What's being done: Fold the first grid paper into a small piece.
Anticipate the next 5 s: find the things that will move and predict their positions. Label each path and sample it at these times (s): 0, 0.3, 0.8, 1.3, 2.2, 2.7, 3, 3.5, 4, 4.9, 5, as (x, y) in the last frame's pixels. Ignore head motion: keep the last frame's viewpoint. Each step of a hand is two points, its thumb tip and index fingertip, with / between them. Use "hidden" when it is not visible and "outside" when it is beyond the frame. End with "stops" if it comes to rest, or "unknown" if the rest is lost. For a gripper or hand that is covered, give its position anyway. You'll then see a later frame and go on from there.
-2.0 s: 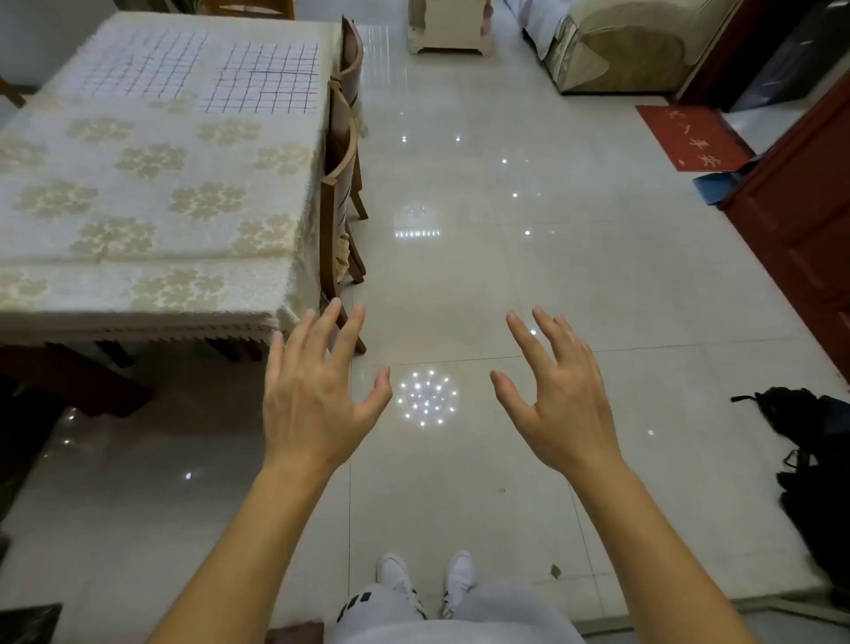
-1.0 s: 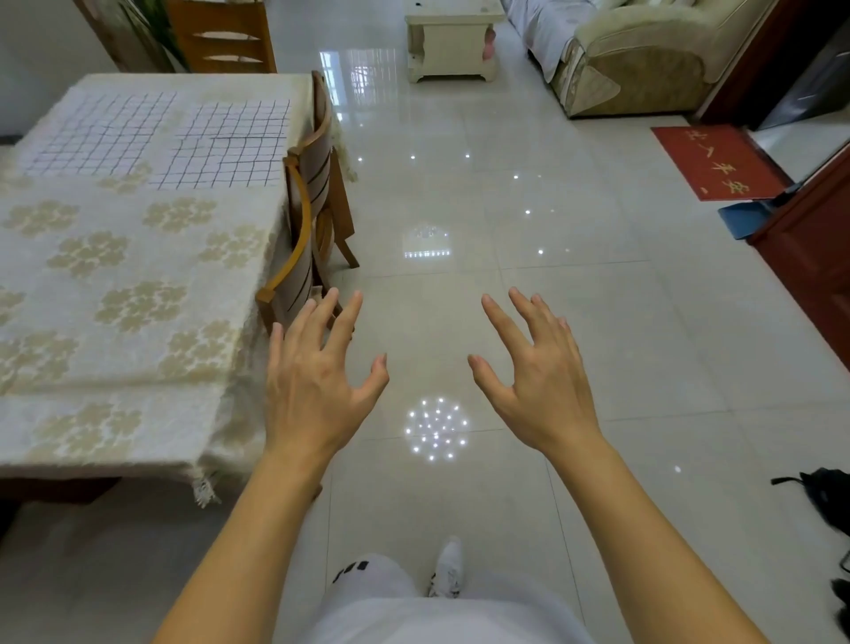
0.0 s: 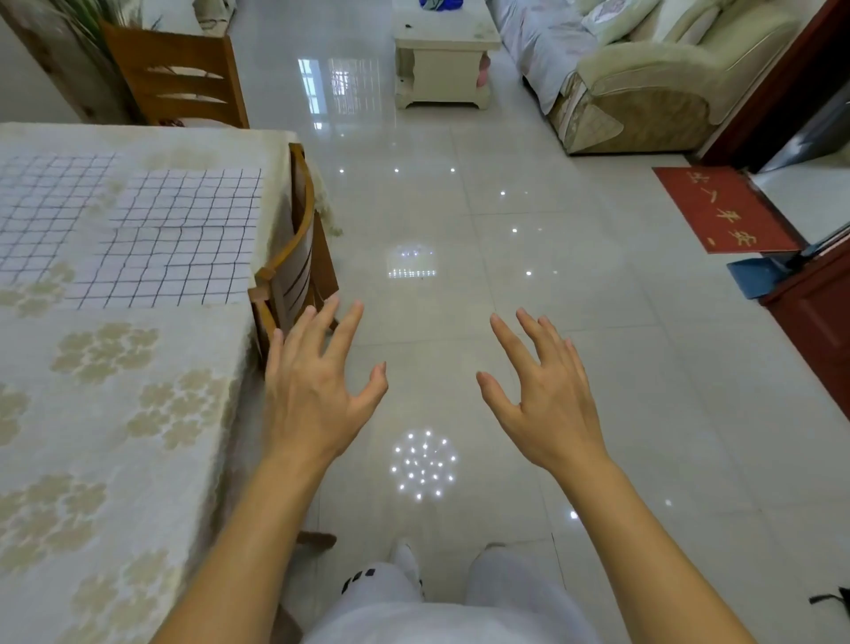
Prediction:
left hand: (379, 365)/(351, 304) (388, 285)/(368, 236) (448, 160)/(428, 125) (443, 112)/(424, 85) (374, 32)/(352, 14) (332, 10)/(305, 1) (304, 23)/(273, 15) (246, 66)/(211, 69) (194, 129)/(158, 140) (210, 242)/(189, 255) (204, 256)/(188, 272)
right hand: (487, 374)/(500, 319) (479, 293)/(490, 255) (507, 154)/(508, 130) (489, 105)/(486, 88) (405, 31)/(399, 19) (352, 13)/(337, 4) (317, 17)/(296, 16) (254, 60)/(224, 52) (197, 97)/(168, 98) (177, 186)/(155, 188) (162, 204)/(139, 207)

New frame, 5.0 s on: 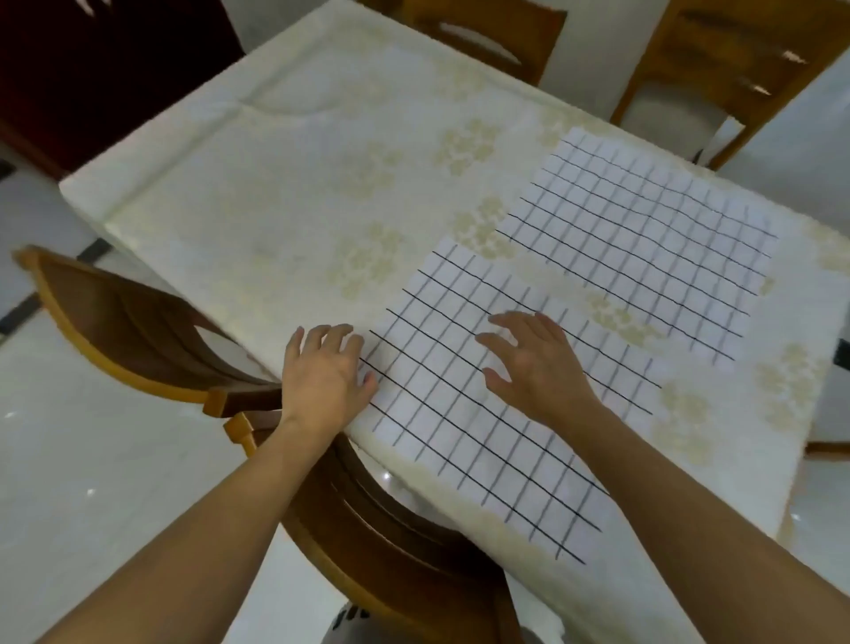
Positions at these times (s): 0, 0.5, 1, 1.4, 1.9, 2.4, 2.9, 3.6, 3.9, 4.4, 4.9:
white grid-patterned sheet: (502, 393) (502, 393) (502, 393) (489, 385) (479, 375) (439, 333) (393, 167) (498, 361) (489, 413) (471, 434) (446, 409)
left hand: (364, 384)/(350, 355) (350, 362)/(334, 346) (357, 355)/(336, 344) (361, 353)/(344, 354) (348, 348)/(339, 334) (303, 277)/(301, 254) (232, 44)/(240, 51) (463, 515)/(465, 501) (494, 576)/(494, 573) (406, 455)/(403, 445) (362, 395)/(357, 383)
right hand: (492, 370)/(488, 339) (425, 300)/(403, 286) (417, 301)/(402, 292) (415, 303)/(406, 294) (422, 290)/(416, 288) (411, 209)/(406, 209) outside/(474, 4) (600, 422)/(600, 428) (614, 490)/(606, 489) (529, 384)/(524, 379) (469, 335)/(458, 326)

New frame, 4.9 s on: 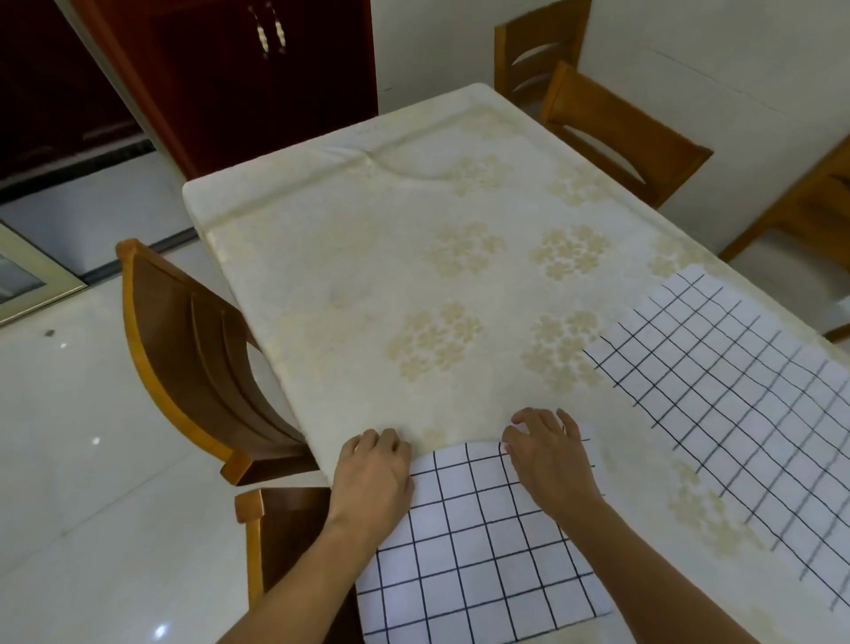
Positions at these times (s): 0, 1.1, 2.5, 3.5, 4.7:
white grid-patterned sheet: (478, 544) (484, 541) (515, 535) (554, 522) (586, 571)
left hand: (391, 499)/(391, 483) (485, 601)/(465, 529) (583, 473)/(598, 471) (639, 462)/(659, 479) (554, 502)/(582, 511)
right hand: (527, 463)/(518, 450) (542, 552)/(559, 498) (636, 589)/(654, 571) (679, 585)/(700, 591) outside

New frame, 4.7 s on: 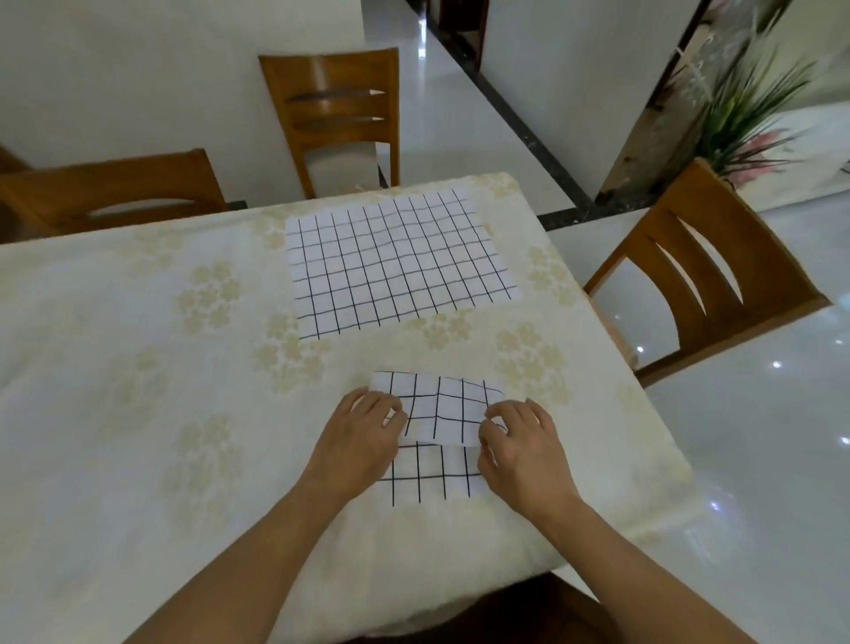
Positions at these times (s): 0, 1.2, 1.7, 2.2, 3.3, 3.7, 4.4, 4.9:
white grid-patterned sheet: (436, 436) (439, 445) (440, 444) (439, 445) (449, 446) (447, 442) (288, 432) (362, 468)
left hand: (379, 438)/(392, 421) (433, 449)/(419, 405) (434, 430)/(413, 389) (431, 442)/(406, 403) (380, 486)/(358, 495) (385, 487)/(364, 477) (227, 469)/(220, 467) (406, 528)/(392, 518)
right hand: (496, 448)/(491, 441) (447, 445)/(460, 396) (446, 432)/(464, 384) (449, 441)/(465, 390) (392, 428)/(367, 428) (384, 435)/(367, 440) (276, 386)/(281, 388) (425, 456)/(424, 455)

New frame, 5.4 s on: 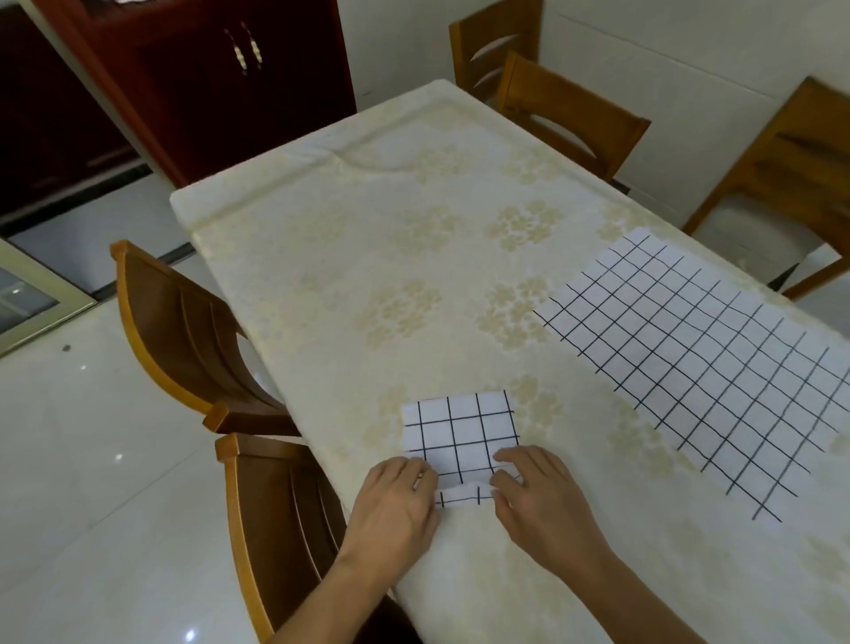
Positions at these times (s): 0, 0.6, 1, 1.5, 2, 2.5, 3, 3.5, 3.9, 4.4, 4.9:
white grid-patterned sheet: (461, 447) (453, 428) (456, 420) (458, 424) (461, 425) (458, 420) (460, 423) (468, 419) (528, 439) (618, 550) (411, 633)
left hand: (429, 504)/(431, 493) (419, 405)/(419, 407) (435, 426)/(431, 391) (454, 431)/(439, 389) (456, 429)/(439, 388) (421, 416)/(401, 394) (414, 432)/(400, 428) (422, 413)/(423, 424) (479, 397)/(475, 421) (551, 488)/(526, 520) (301, 622)/(323, 635)
right hand: (503, 491)/(503, 491) (486, 404)/(481, 395) (475, 409)/(477, 379) (464, 418)/(476, 379) (471, 421)/(488, 378) (508, 412)/(520, 387) (507, 411)/(523, 417) (516, 410)/(519, 420) (588, 449)/(582, 448) (719, 557)/(704, 580) (508, 562)/(504, 585)

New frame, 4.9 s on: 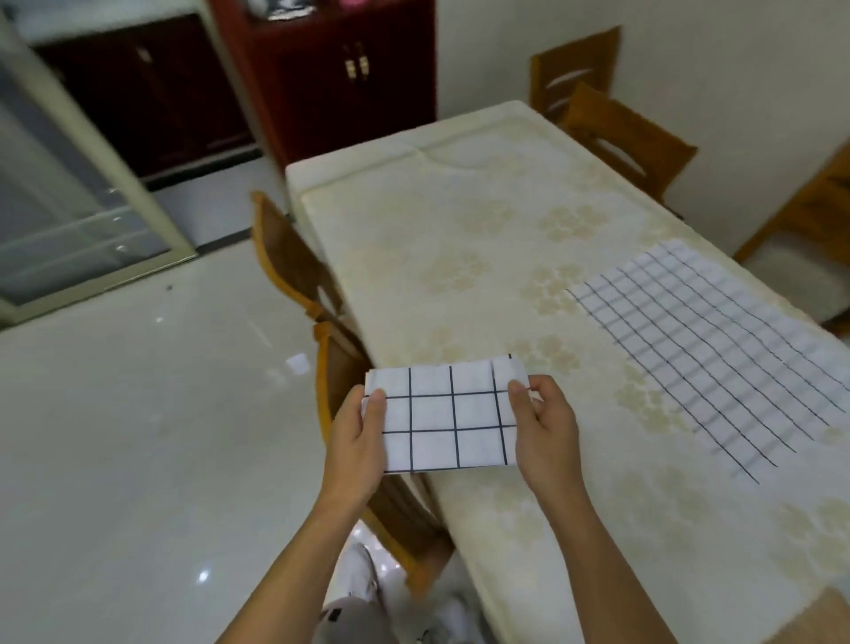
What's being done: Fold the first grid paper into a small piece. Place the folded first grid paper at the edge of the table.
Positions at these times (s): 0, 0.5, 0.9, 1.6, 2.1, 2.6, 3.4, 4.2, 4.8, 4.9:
white grid-patterned sheet: (445, 414) (197, 466) (31, 477) (7, 349) (41, 219) (69, 165) (136, 94) (282, 79) (317, 125) (323, 139)
left hand: (379, 392)/(389, 411) (103, 479)/(115, 508) outside outside outside (17, 160)/(28, 171) (103, 80)/(113, 92) (271, 62)/(268, 71) (322, 114)/(305, 106) (326, 129)/(311, 119)
right hand: (514, 384)/(509, 397) (266, 402)/(266, 419) (107, 408)/(107, 427) (66, 302)/(75, 316) (89, 183)/(90, 194) (111, 140)/(116, 150) (172, 82)/(171, 92) (310, 80)/(304, 89) (336, 136)/(331, 141) (341, 152)/(338, 155)

